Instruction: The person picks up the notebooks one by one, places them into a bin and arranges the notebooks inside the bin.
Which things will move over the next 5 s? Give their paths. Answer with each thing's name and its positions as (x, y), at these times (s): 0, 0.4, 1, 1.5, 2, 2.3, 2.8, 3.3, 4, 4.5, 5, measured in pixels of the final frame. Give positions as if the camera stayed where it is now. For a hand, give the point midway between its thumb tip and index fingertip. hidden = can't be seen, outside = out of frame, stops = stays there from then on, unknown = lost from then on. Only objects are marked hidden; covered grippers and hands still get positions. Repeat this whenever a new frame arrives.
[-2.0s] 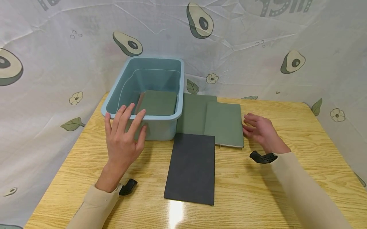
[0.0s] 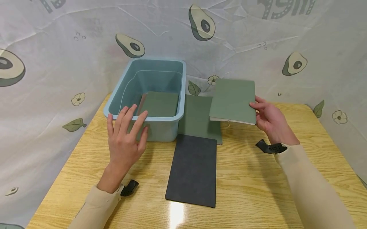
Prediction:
small green notebook: (233, 101) (233, 89) (230, 77) (226, 75) (212, 73) (200, 74) (179, 78) (161, 80) (155, 87) (161, 101) (158, 105)
right hand: (246, 98) (247, 86) (245, 74) (240, 72) (226, 70) (214, 70) (194, 73) (174, 72) (164, 77) (164, 82) (153, 83)

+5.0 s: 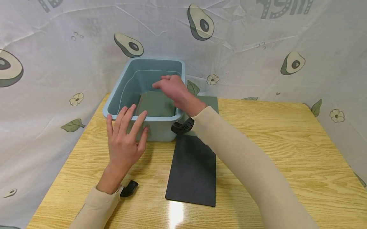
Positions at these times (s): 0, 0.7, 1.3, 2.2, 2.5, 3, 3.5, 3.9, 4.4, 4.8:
right hand: (152, 83) (179, 85) (208, 89) (203, 127) unknown

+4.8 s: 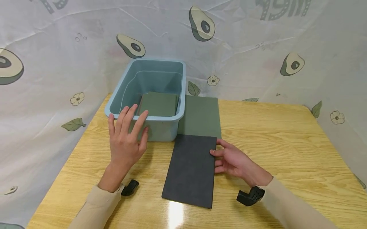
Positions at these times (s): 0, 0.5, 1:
black notebook: (191, 170) (202, 157) hidden
right hand: (205, 145) (217, 132) unknown

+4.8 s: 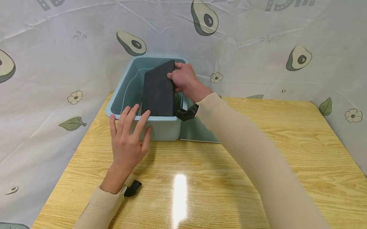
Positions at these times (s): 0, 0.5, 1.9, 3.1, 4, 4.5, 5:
black notebook: (159, 91) (163, 103) stops
right hand: (169, 69) (163, 72) (199, 88) (207, 114) (200, 125) unknown

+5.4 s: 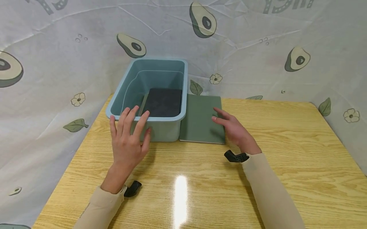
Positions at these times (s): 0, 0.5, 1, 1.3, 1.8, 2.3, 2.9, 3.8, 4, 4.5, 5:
large green notebook: (202, 118) (202, 118) (203, 117) (203, 117) (203, 116) (204, 117) (212, 115) (227, 94) (226, 91) (226, 78) (225, 68)
right hand: (210, 113) (221, 113) (218, 115) (218, 115) (217, 116) (220, 117) (229, 113) (247, 95) (248, 91) (248, 78) (246, 68)

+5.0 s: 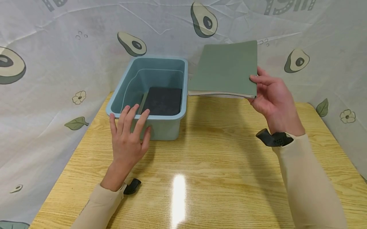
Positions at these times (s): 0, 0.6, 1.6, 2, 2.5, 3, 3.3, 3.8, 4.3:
large green notebook: (225, 69) (216, 66) (178, 73) (166, 76) (164, 86) (158, 88) (154, 91) (156, 98) (158, 100)
right hand: (246, 69) (235, 65) (194, 69) (180, 70) (171, 77) (164, 78) (161, 84) (161, 81) unknown

